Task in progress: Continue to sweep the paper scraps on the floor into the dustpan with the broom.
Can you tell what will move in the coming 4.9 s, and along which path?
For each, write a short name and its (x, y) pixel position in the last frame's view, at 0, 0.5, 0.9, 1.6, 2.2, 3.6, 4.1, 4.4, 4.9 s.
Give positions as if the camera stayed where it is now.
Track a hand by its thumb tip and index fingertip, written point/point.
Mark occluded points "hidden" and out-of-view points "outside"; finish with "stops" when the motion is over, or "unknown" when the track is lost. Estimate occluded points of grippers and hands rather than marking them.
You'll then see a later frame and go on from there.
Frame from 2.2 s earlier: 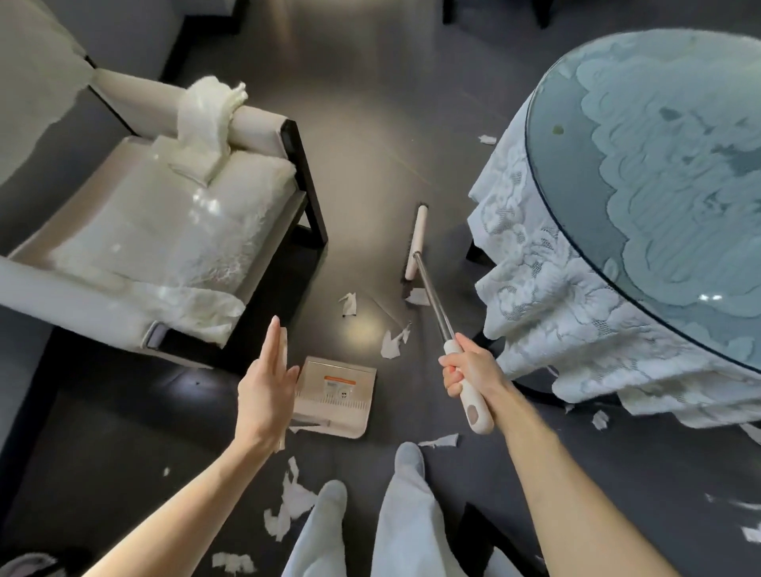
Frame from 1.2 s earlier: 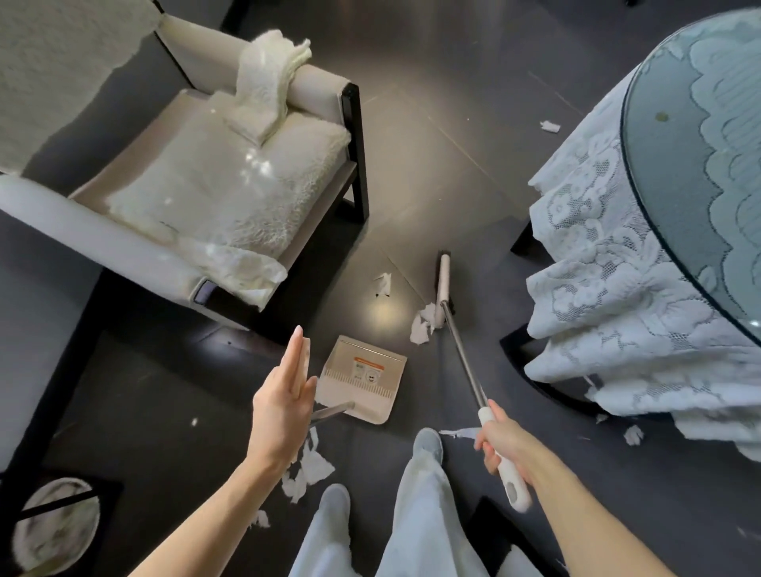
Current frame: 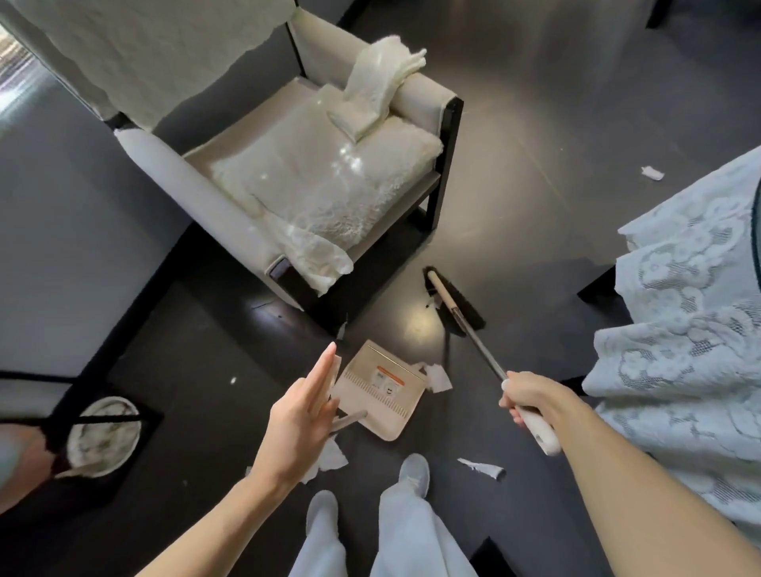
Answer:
broom with white grip: (480, 345) (424, 432) (384, 542) outside (288, 544) outside outside outside outside
beige long-handled dustpan: (379, 390) (284, 479) outside outside outside outside outside outside outside
left hand: (331, 403)/(326, 345) (249, 481)/(237, 429) (184, 561)/(174, 510) outside/(159, 534) outside outside outside outside outside
right hand: (513, 397)/(501, 382) (457, 530)/(458, 465) outside outside outside outside outside outside outside

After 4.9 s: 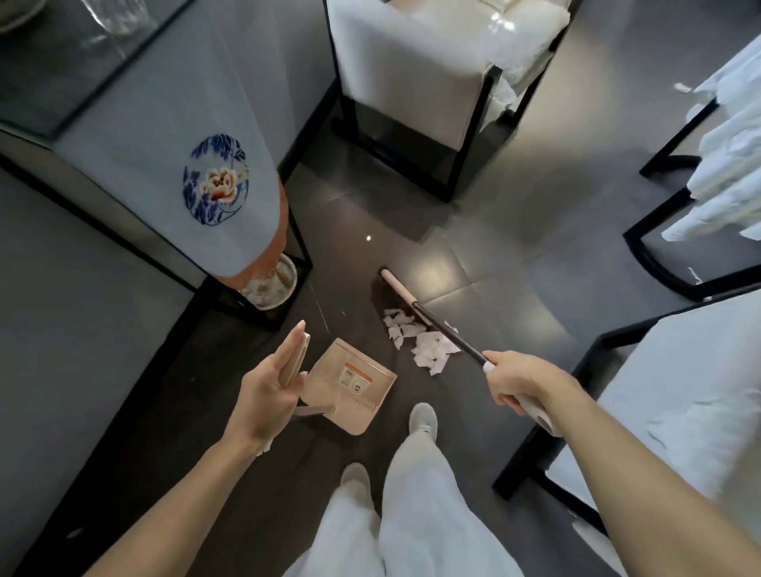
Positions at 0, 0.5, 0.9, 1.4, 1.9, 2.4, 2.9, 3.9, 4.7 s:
broom with white grip: (451, 334) (397, 295) (378, 315) (428, 289) (450, 216) (488, 260) (452, 415) (475, 534) outside
beige long-handled dustpan: (348, 387) (349, 375) (334, 395) (340, 405) (384, 278) (400, 296) (343, 452) outside outside
left hand: (307, 377)/(303, 321) (288, 389)/(269, 328) (280, 415)/(255, 359) (286, 400)/(267, 343) (341, 284)/(323, 230) (347, 298)/(334, 245) (292, 454)/(278, 399) outside outside
right hand: (506, 396)/(481, 362) (443, 345)/(427, 333) (422, 363)/(399, 336) (476, 343)/(451, 324) (493, 246)/(475, 229) (530, 300)/(517, 286) (518, 507)/(484, 437) outside/(507, 544) outside

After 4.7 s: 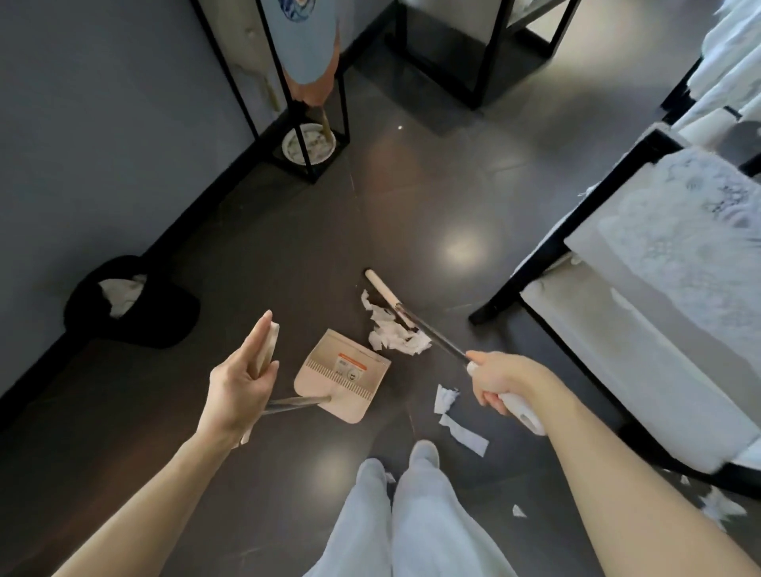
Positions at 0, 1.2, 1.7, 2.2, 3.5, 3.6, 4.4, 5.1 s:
broom with white grip: (435, 335) (408, 344) (345, 339) (379, 371) (427, 318) (427, 291) (408, 228) (379, 308)
beige long-handled dustpan: (342, 376) (352, 400) (304, 395) (315, 394) (368, 354) (369, 326) (356, 237) (310, 357)
left hand: (275, 368)/(269, 314) (303, 368)/(282, 322) (251, 354)/(225, 312) (273, 363)/(255, 315) (323, 318)/(312, 266) (326, 297)/(310, 243) (313, 225)/(294, 176) (261, 345)/(234, 300)
right hand: (492, 398)/(471, 365) (447, 412)/(433, 384) (401, 388)/(380, 349) (443, 425)/(415, 379) (459, 373)/(451, 337) (455, 347)/(449, 315) (437, 263)/(427, 247) (412, 346)/(405, 317)

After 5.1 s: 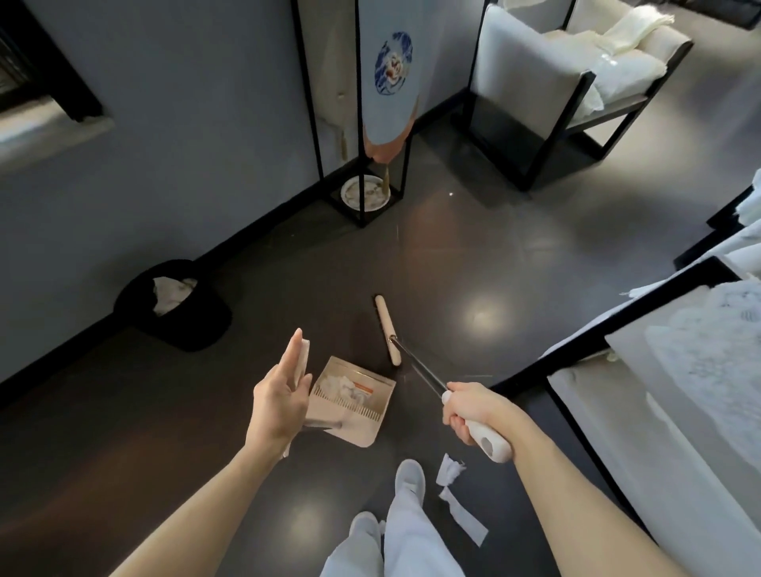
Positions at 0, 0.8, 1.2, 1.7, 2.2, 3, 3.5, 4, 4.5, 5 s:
broom with white grip: (420, 366) (340, 191) (301, 160) (338, 185) (419, 197) (411, 250) (443, 423) outside outside outside
beige long-handled dustpan: (350, 401) (306, 213) (267, 179) (290, 187) (347, 234) (342, 290) (323, 450) outside outside outside
left hand: (307, 378)/(295, 330) (260, 210)/(233, 177) (232, 186)/(210, 151) (249, 187)/(227, 160) (293, 220)/(270, 188) (288, 289)/(266, 253) (270, 451)/(247, 402) outside outside outside
right hand: (447, 413)/(443, 381) (367, 209)/(361, 203) (325, 175)/(322, 182) (377, 190)/(365, 200) (460, 195)/(447, 204) (450, 280)/(445, 282) (504, 480)/(476, 437) outside outside outside

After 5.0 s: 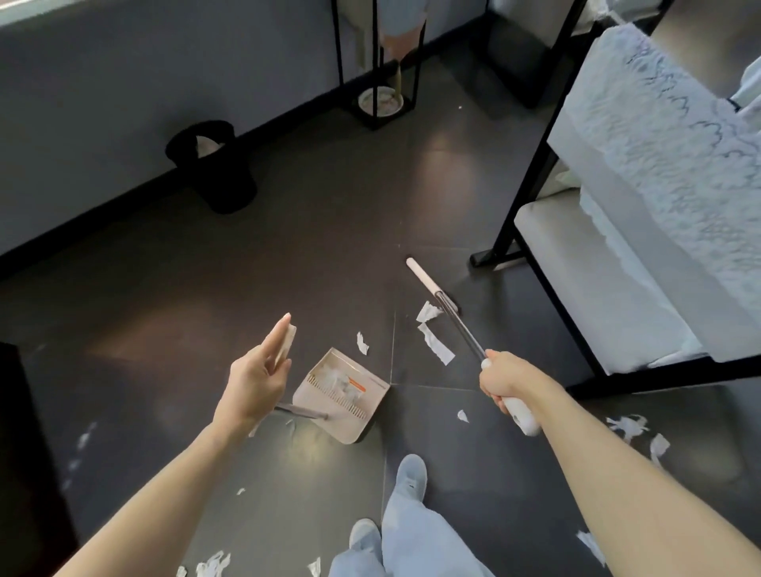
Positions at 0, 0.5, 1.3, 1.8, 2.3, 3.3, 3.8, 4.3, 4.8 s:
broom with white grip: (463, 328) (397, 362) (324, 378) (365, 380) (344, 415) (287, 382) (281, 403) (359, 479) (453, 524)
beige long-handled dustpan: (340, 396) (314, 377) (287, 366) (295, 379) (302, 394) (207, 375) (219, 389) (253, 535) outside
left hand: (286, 361)/(287, 312) (274, 337)/(274, 291) (276, 319)/(280, 272) (278, 328)/(294, 288) (275, 330)/(294, 292) (159, 324)/(162, 281) (175, 342)/(177, 297) (157, 531)/(132, 475) outside
right hand: (487, 376)/(483, 354) (423, 425)/(421, 389) (339, 438)/(346, 403) (379, 466)/(387, 423) (355, 490)/(361, 457) (312, 453)/(313, 464) (322, 466)/(325, 466) (452, 529)/(434, 525) outside/(511, 557)

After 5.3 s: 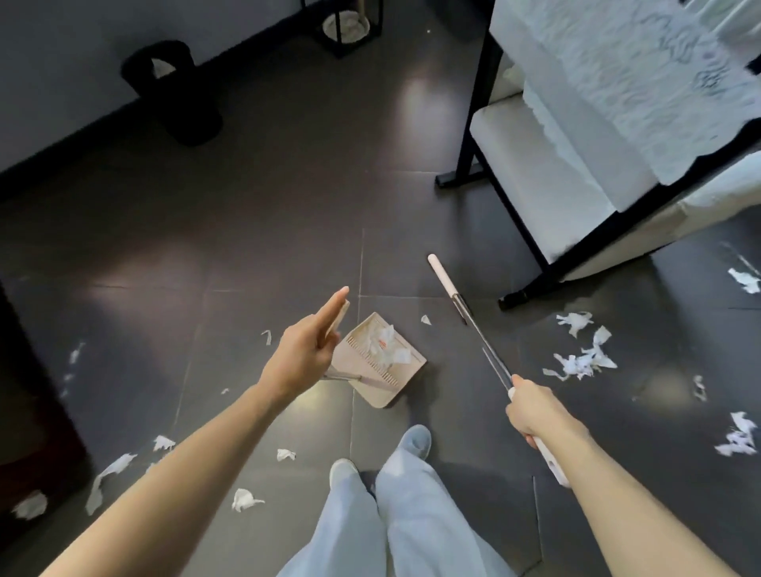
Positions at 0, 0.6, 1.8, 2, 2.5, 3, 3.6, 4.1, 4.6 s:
broom with white grip: (485, 344) (447, 365) (595, 520) (627, 532) outside outside outside outside outside
beige long-handled dustpan: (378, 360) (390, 350) (607, 487) (632, 488) (715, 456) outside outside outside outside
left hand: (337, 332)/(344, 286) (357, 300)/(370, 259) (602, 410)/(648, 379) (609, 409)/(646, 374) (689, 399)/(725, 358) outside outside outside outside
right hand: (528, 402)/(518, 380) (489, 439)/(482, 397) outside/(615, 573) outside outside outside outside outside outside

